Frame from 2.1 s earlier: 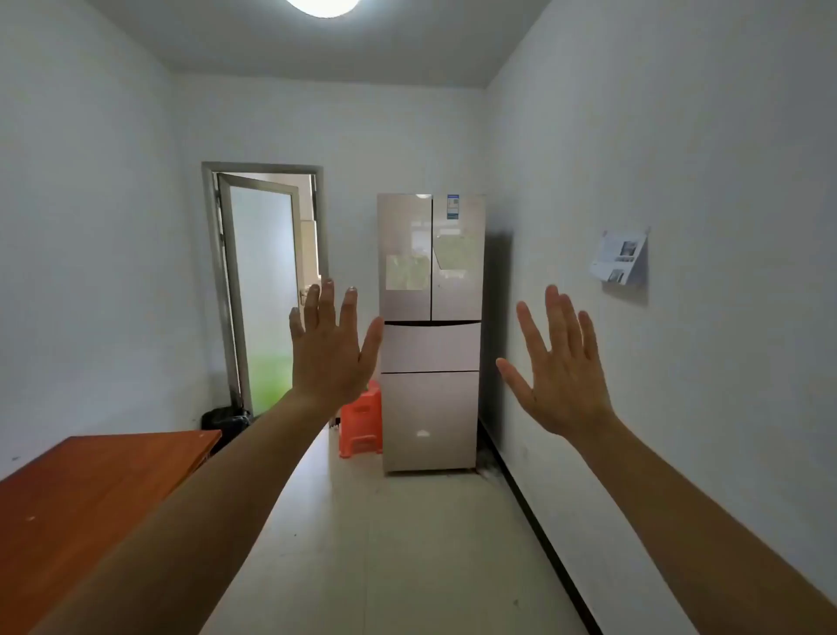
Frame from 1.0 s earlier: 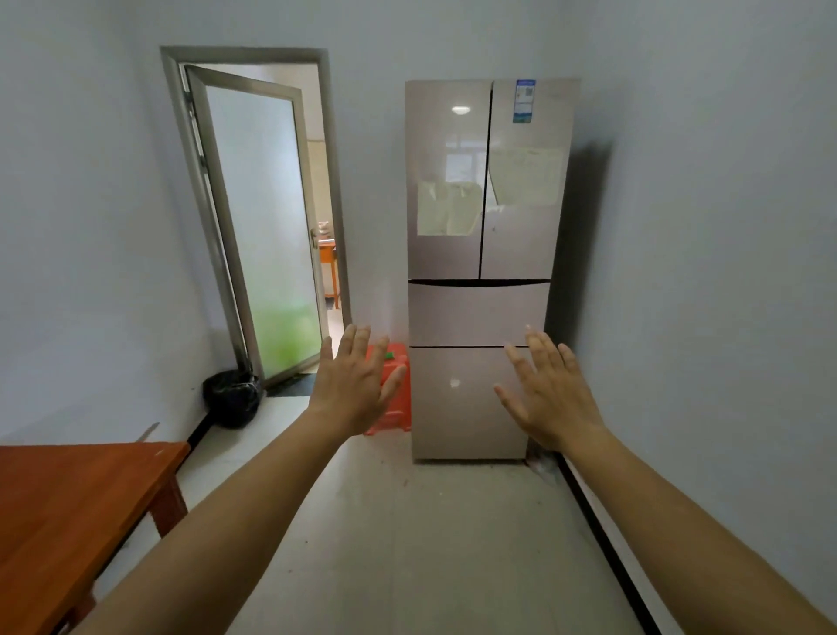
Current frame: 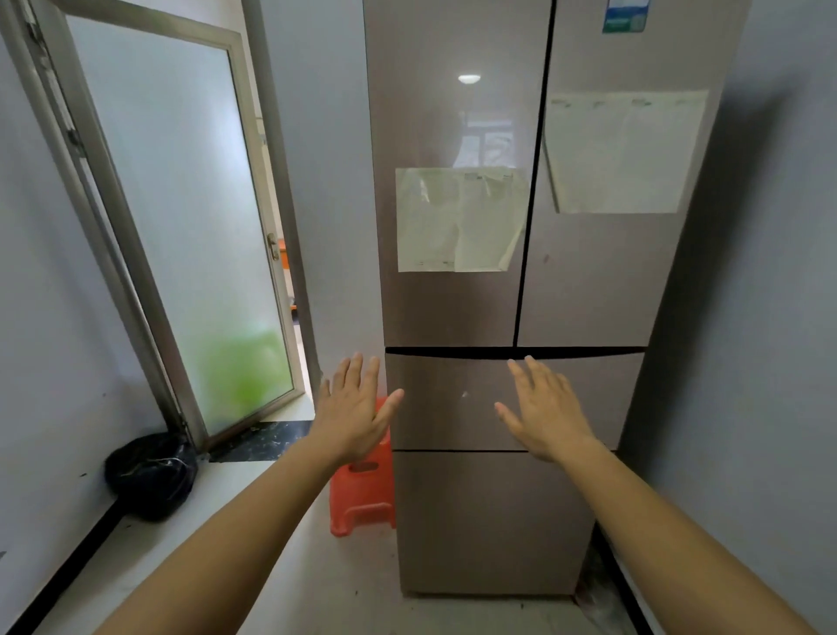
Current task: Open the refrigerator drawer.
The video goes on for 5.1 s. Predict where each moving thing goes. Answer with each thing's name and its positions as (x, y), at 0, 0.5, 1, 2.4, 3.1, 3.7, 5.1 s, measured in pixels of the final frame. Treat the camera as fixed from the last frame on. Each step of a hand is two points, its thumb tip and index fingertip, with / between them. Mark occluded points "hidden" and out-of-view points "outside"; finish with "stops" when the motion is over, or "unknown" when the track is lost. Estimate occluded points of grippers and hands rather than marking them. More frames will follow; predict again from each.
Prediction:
refrigerator middle compartment door: (507, 403) (507, 403) (511, 403) (582, 488) (739, 552) (681, 462) (681, 462)
left hand: (397, 388)/(374, 353) (402, 363)/(384, 345) (398, 355)/(393, 358) (559, 506)/(537, 533) (554, 395)/(540, 411) (462, 346)/(454, 313) (450, 348)/(451, 316)
right hand: (498, 398)/(515, 355) (438, 369)/(454, 348) (440, 387)/(451, 360) (564, 461)/(589, 431) (723, 477)/(773, 457) (508, 387)/(514, 382) (494, 379)/(494, 377)

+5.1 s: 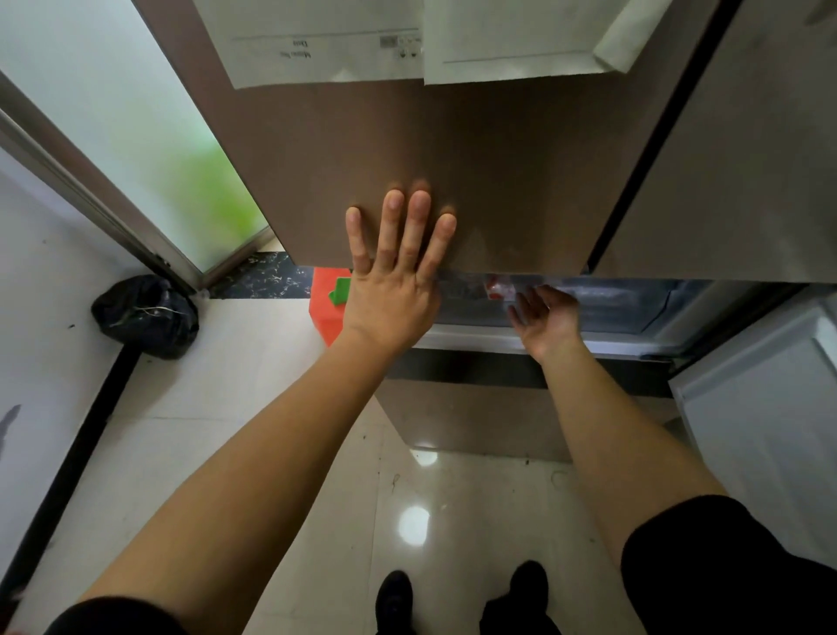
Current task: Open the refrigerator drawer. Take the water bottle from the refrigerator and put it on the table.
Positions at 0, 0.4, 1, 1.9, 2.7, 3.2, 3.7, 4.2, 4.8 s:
clear plastic refrigerator drawer: (543, 305) (543, 306) (548, 318) (545, 345) (545, 373) (549, 373) (555, 371) stops
water bottle with red and white label: hidden hidden hidden (509, 355) (509, 355) (509, 355) (523, 330) (508, 322) (389, 332)
water bottle with red and white label: hidden hidden hidden (506, 380) (506, 380) (506, 380) (509, 383) (535, 364) (483, 356)
left hand: (441, 263)/(436, 206) (441, 261)/(436, 207) (454, 276)/(438, 209) (487, 359)/(460, 334) (444, 402)/(453, 382) (485, 391)/(459, 363) (494, 364)/(468, 320) (481, 347)/(458, 307) (416, 343)/(382, 305)
right hand: (530, 293)/(531, 288) (542, 278)/(534, 270) (545, 297)/(541, 295) (569, 372)/(600, 334) (604, 436)/(603, 393) (547, 369)/(545, 350) (526, 387)/(537, 374) (571, 318)/(575, 321) (460, 341)/(517, 315)

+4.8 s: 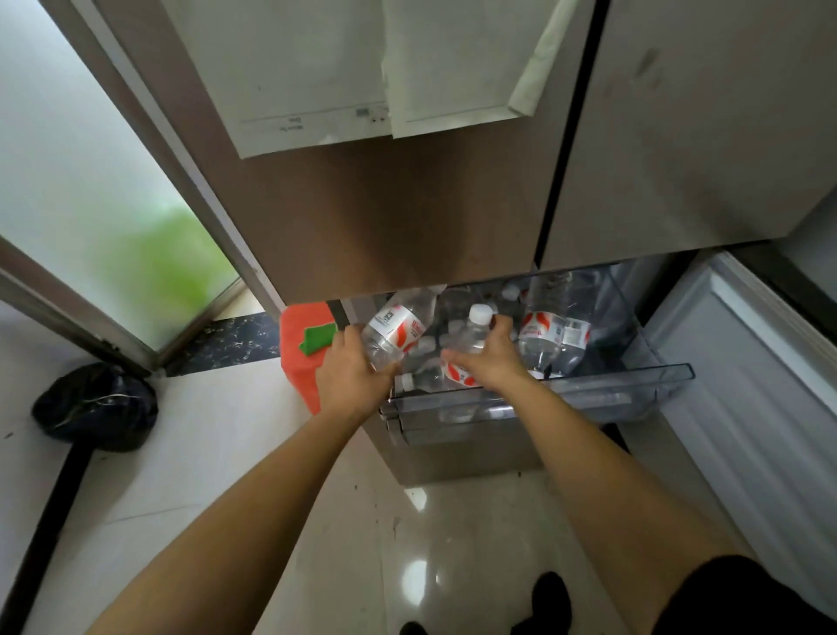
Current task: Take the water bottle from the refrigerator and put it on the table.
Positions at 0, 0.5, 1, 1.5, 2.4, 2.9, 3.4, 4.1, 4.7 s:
water bottle with red and white label: (395, 329) (416, 394) outside hidden hidden hidden hidden hidden hidden
water bottle with red and white label: (464, 359) (556, 340) (443, 478) hidden hidden hidden hidden hidden hidden
left hand: (404, 358)/(367, 330) (424, 405)/(389, 357) (311, 561)/(210, 545) unknown
right hand: (442, 350)/(485, 320) (523, 321)/(564, 312) (437, 404)/(444, 395) unknown

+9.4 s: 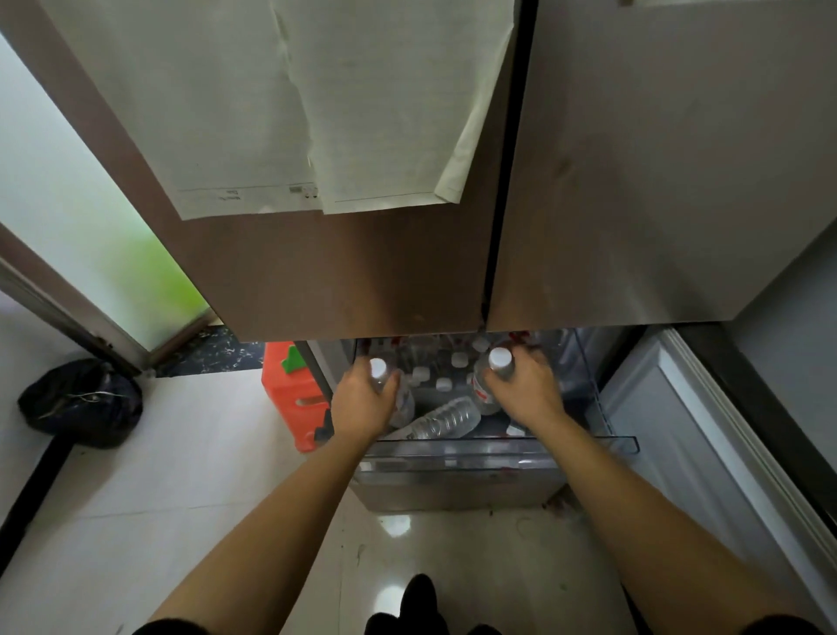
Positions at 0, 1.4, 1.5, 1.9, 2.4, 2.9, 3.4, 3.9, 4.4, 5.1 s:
water bottle with red and white label: (390, 390) (100, 624) outside hidden hidden hidden hidden hidden hidden hidden
water bottle with red and white label: (490, 381) (312, 501) (208, 591) hidden hidden hidden hidden hidden hidden hidden
left hand: (395, 370)/(376, 369) (175, 563)/(55, 568) outside unknown
right hand: (482, 372)/(502, 363) (314, 506)/(299, 443) (219, 573)/(196, 508) outside unknown

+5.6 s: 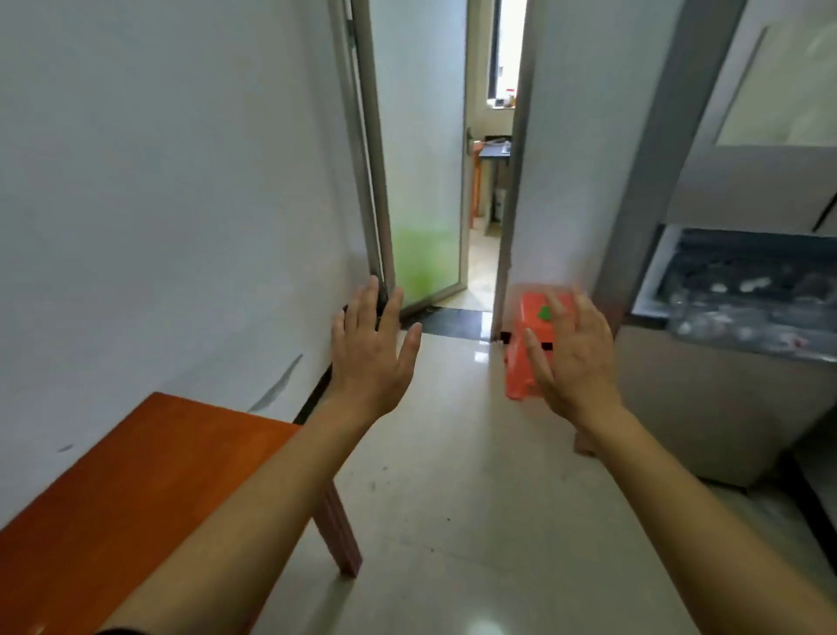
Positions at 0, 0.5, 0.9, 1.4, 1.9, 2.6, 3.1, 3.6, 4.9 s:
water bottle with red and white label: hidden (728, 338) (728, 338) (728, 338) (728, 338) (735, 343) (743, 328) (743, 306) (783, 303)
water bottle with red and white label: hidden (817, 349) (817, 349) (817, 349) (817, 349) (793, 342) (796, 340) (804, 318) outside
left hand: (413, 326)/(396, 292) (676, 297)/(660, 263) (778, 277)/(771, 247) (822, 261)/(801, 243) (763, 304)/(739, 300) (754, 332)/(727, 332) (751, 317)/(732, 305) (767, 290)/(746, 273) (818, 291)/(799, 275)
right hand: (531, 329)/(552, 292) (765, 332)/(806, 294) outside outside (829, 310)/(820, 306) (802, 340)/(790, 343) (794, 338)/(785, 342) (802, 314)/(785, 313) outside

